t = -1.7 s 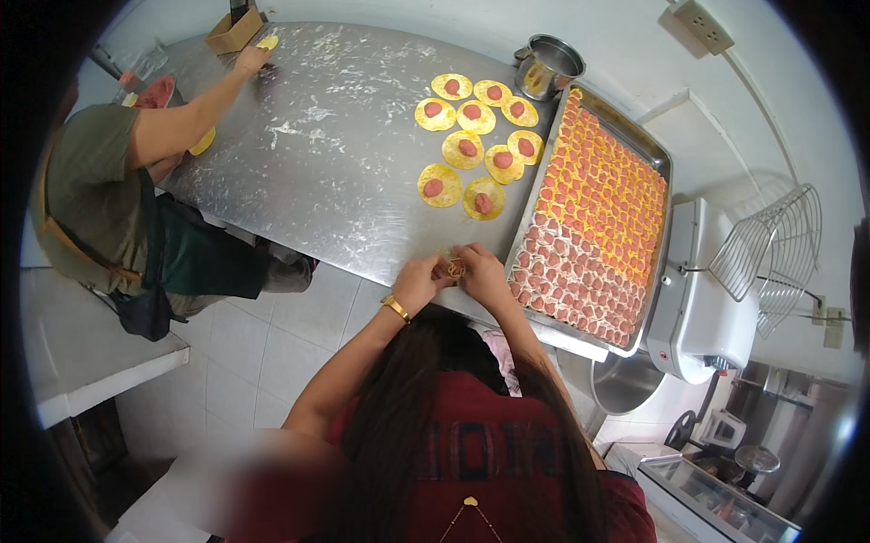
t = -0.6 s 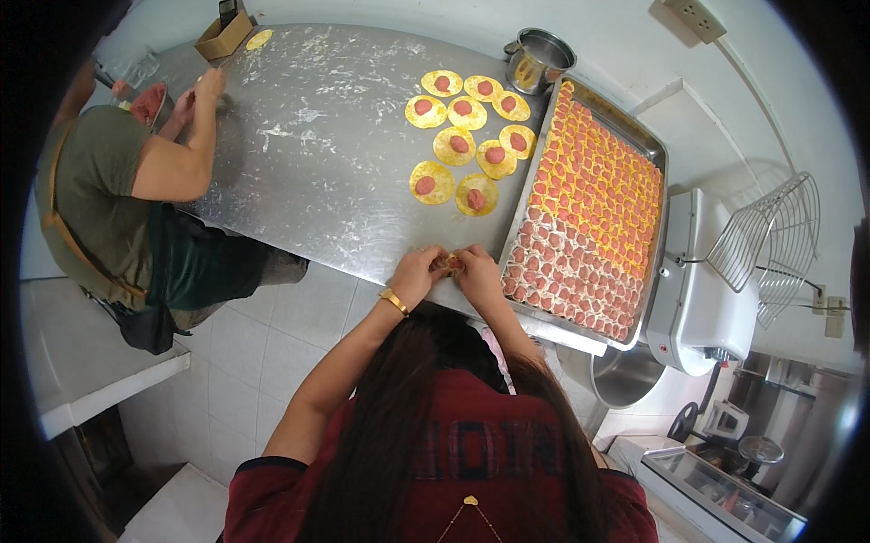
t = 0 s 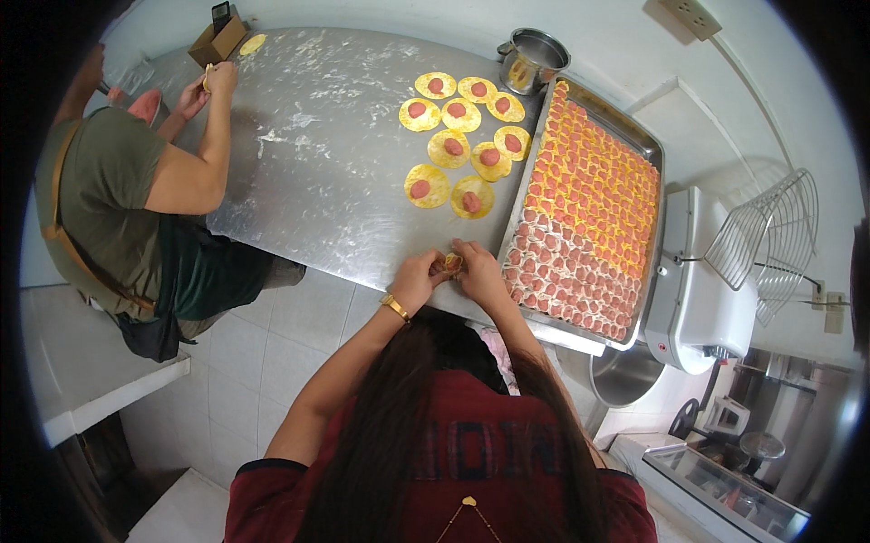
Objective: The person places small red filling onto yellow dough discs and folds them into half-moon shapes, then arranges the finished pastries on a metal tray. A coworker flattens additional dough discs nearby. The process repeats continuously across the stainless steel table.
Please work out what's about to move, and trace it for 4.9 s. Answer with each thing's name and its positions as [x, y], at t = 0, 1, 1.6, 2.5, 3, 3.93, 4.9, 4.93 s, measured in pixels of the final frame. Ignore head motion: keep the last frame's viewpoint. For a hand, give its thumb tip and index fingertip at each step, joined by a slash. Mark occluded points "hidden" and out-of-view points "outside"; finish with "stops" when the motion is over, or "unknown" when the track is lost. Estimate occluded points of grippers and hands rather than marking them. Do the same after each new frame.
yellow dough wrapper with red filling: [450, 262] [451, 258] [452, 254] [443, 254] [584, 145] [580, 121] hidden hidden
yellow dough wrapper with red filling: [426, 186] [426, 186] [426, 186] [426, 186] [426, 186] [423, 188] [418, 208] [419, 207]
left hand: [446, 271]/[442, 258] [447, 265]/[442, 252] [446, 260]/[446, 245] [440, 261]/[441, 250] [405, 215]/[394, 214] [401, 217]/[394, 220] [393, 221]/[390, 219] [394, 218]/[392, 216]
right hand: [460, 265]/[456, 254] [460, 260]/[455, 250] [463, 259]/[461, 242] [455, 261]/[448, 246] [582, 149]/[587, 135] [579, 122]/[574, 116] [604, 111]/[606, 102] [607, 111]/[608, 102]

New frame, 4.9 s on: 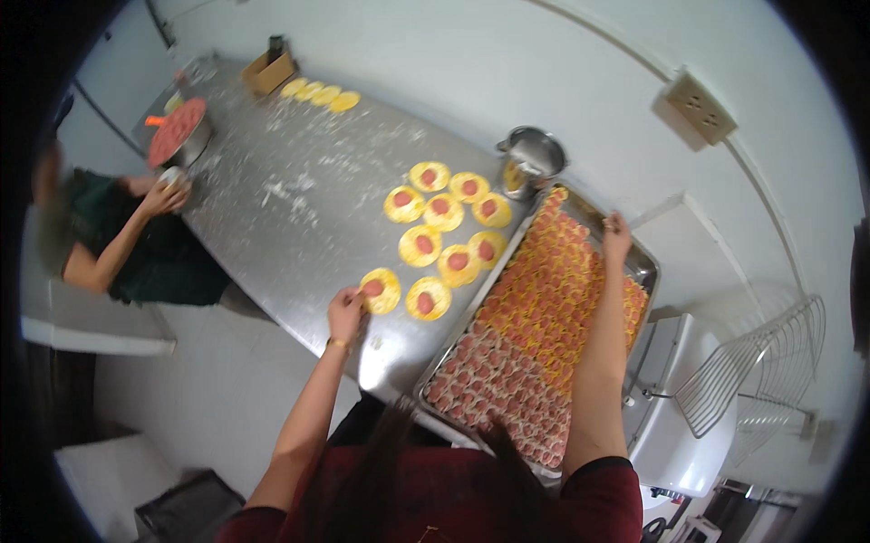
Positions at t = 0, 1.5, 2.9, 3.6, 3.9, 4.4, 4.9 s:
yellow dough wrapper with red filling: [379, 291] [367, 325] [373, 346] [373, 347] [372, 343] [381, 343] [386, 333]
left hand: [361, 293]/[362, 290] [365, 329]/[364, 322] [378, 355]/[376, 336] [378, 351]/[374, 337] [381, 350]/[381, 338] [383, 346]/[383, 334] [386, 338]/[388, 324]
right hand: [607, 220]/[610, 210] [386, 338]/[391, 320] [395, 349]/[389, 335] [396, 351]/[389, 335] [393, 349]/[390, 330] [401, 347]/[397, 331] [400, 338]/[398, 324]

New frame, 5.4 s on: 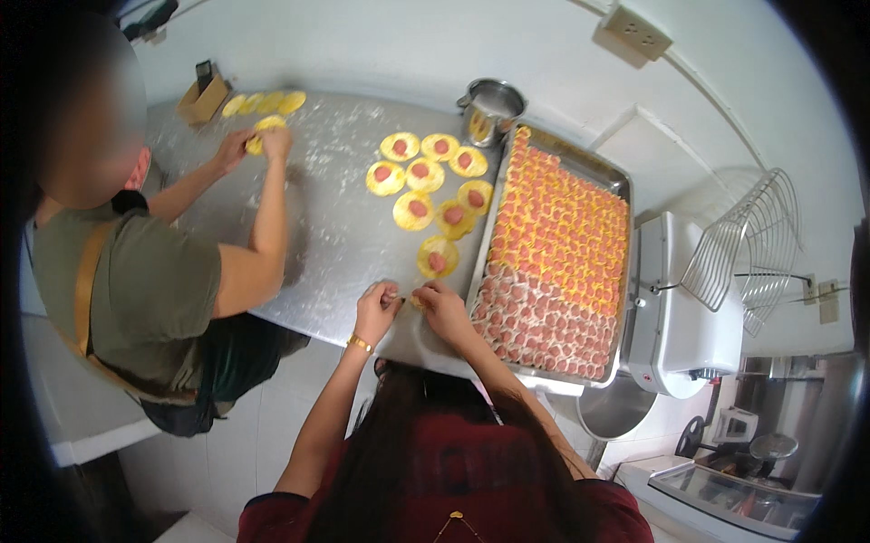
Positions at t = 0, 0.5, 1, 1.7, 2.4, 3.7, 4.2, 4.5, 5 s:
yellow dough wrapper with red filling: [415, 300] [575, 165] [556, 166] [556, 164] hidden hidden hidden hidden hidden
yellow dough wrapper with red filling: [436, 258] [436, 258] [438, 258] [437, 258] [413, 264] [399, 305] [402, 299] [406, 307] [400, 317]
left hand: [400, 299]/[395, 289] [416, 278]/[401, 272] [413, 281]/[399, 276] [412, 280]/[401, 276] [390, 278]/[390, 275] [393, 305]/[395, 297] [390, 302]/[389, 296] [396, 314]/[395, 306] [408, 324]/[402, 311]
right hand: [429, 303]/[420, 291] [574, 168]/[573, 159] [559, 172]/[551, 163] [559, 166]/[546, 156] [561, 159]/[554, 147] [411, 308]/[410, 296] [417, 307]/[418, 295] [419, 314]/[419, 295] [423, 317]/[413, 306]

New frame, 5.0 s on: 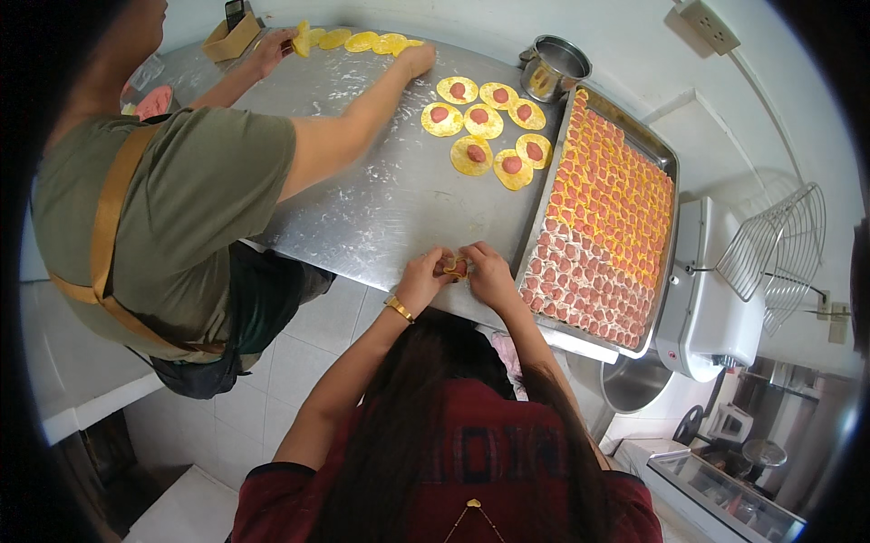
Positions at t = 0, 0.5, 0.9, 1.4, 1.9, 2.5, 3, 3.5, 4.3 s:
yellow dough wrapper with red filling: [453, 265] [454, 271] [458, 268] [461, 263] [458, 263] [463, 262] [462, 255] [455, 256] [650, 172]
left hand: [454, 273]/[449, 259] [455, 279]/[444, 269] [455, 277]/[446, 267] [460, 270]/[450, 263] [459, 272]/[452, 261] [458, 268]/[453, 258] [460, 262]/[457, 252] [446, 261]/[451, 245] [418, 161]/[409, 159]
right hand: [472, 266]/[463, 254] [469, 271]/[462, 262] [478, 273]/[467, 257] [474, 269]/[465, 253] [471, 266]/[463, 253] [476, 266]/[469, 251] [474, 261]/[469, 246] [467, 266]/[462, 247] [643, 176]/[649, 164]

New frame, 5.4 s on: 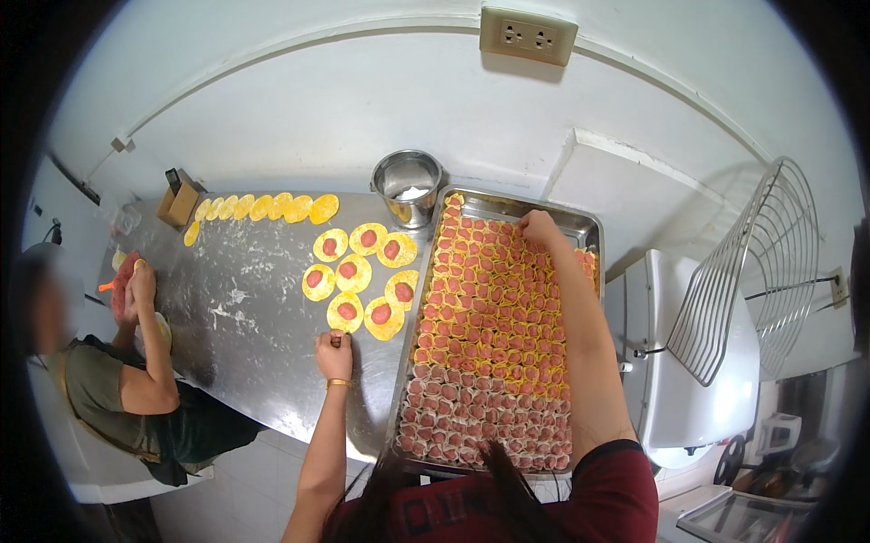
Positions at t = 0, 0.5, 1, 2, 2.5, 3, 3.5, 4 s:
yellow dough wrapper with red filling: [345, 312] [341, 329] [342, 330] [329, 336] [336, 371] [346, 393] [335, 398] [338, 405]
left hand: [344, 336]/[339, 337] [333, 347]/[328, 344] [334, 345]/[333, 343] [324, 336]/[329, 331] [331, 366]/[339, 357] [346, 395]/[350, 379] [348, 396]/[347, 387] [346, 403]/[341, 398]
right hand: [520, 233]/[515, 224] [517, 232]/[511, 219] [517, 221]/[505, 213] [533, 211]/[529, 198] [366, 364]/[364, 362] [372, 389]/[370, 378] [358, 399]/[358, 383] [366, 405]/[363, 386]

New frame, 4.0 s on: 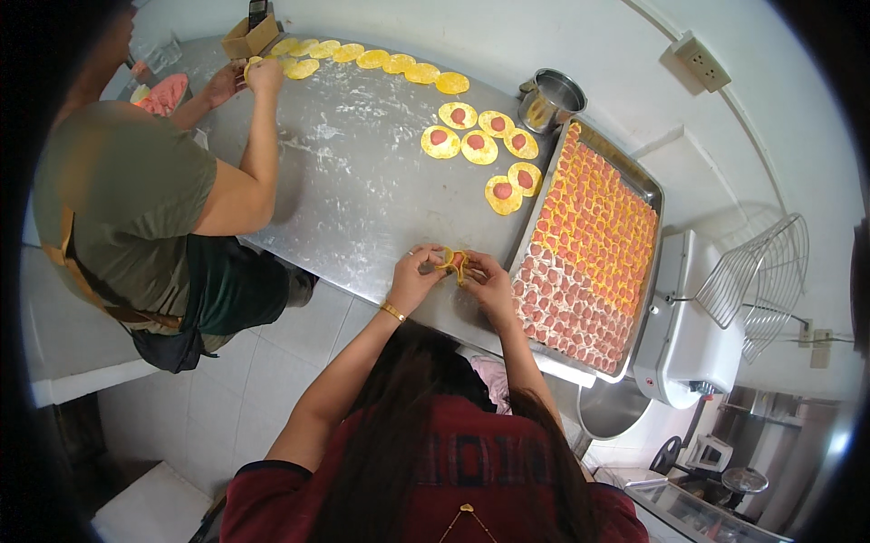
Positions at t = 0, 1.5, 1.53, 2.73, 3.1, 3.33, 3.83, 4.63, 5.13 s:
yellow dough wrapper with red filling: [455, 263] [458, 279] [457, 279] [462, 276] [465, 272] [464, 272] [469, 269] [639, 204] [607, 180]
yellow dough wrapper with red filling: [440, 141] [440, 141] [440, 141] [440, 141] [440, 141] [440, 141] [440, 141] [438, 148] [432, 231]
left hand: [441, 268]/[439, 262] [458, 287]/[451, 276] [459, 286]/[452, 276] [458, 282]/[455, 271] [456, 281]/[456, 269] [456, 279]/[459, 264] [451, 268]/[450, 259] [416, 163]/[404, 165] [404, 255]/[396, 259]
right hand: [464, 274]/[466, 254] [469, 285]/[464, 269] [467, 285]/[462, 269] [471, 276]/[467, 263] [475, 277]/[472, 261] [476, 280]/[473, 262] [476, 277]/[474, 256] [637, 206]/[640, 196] [607, 177]/[605, 174]

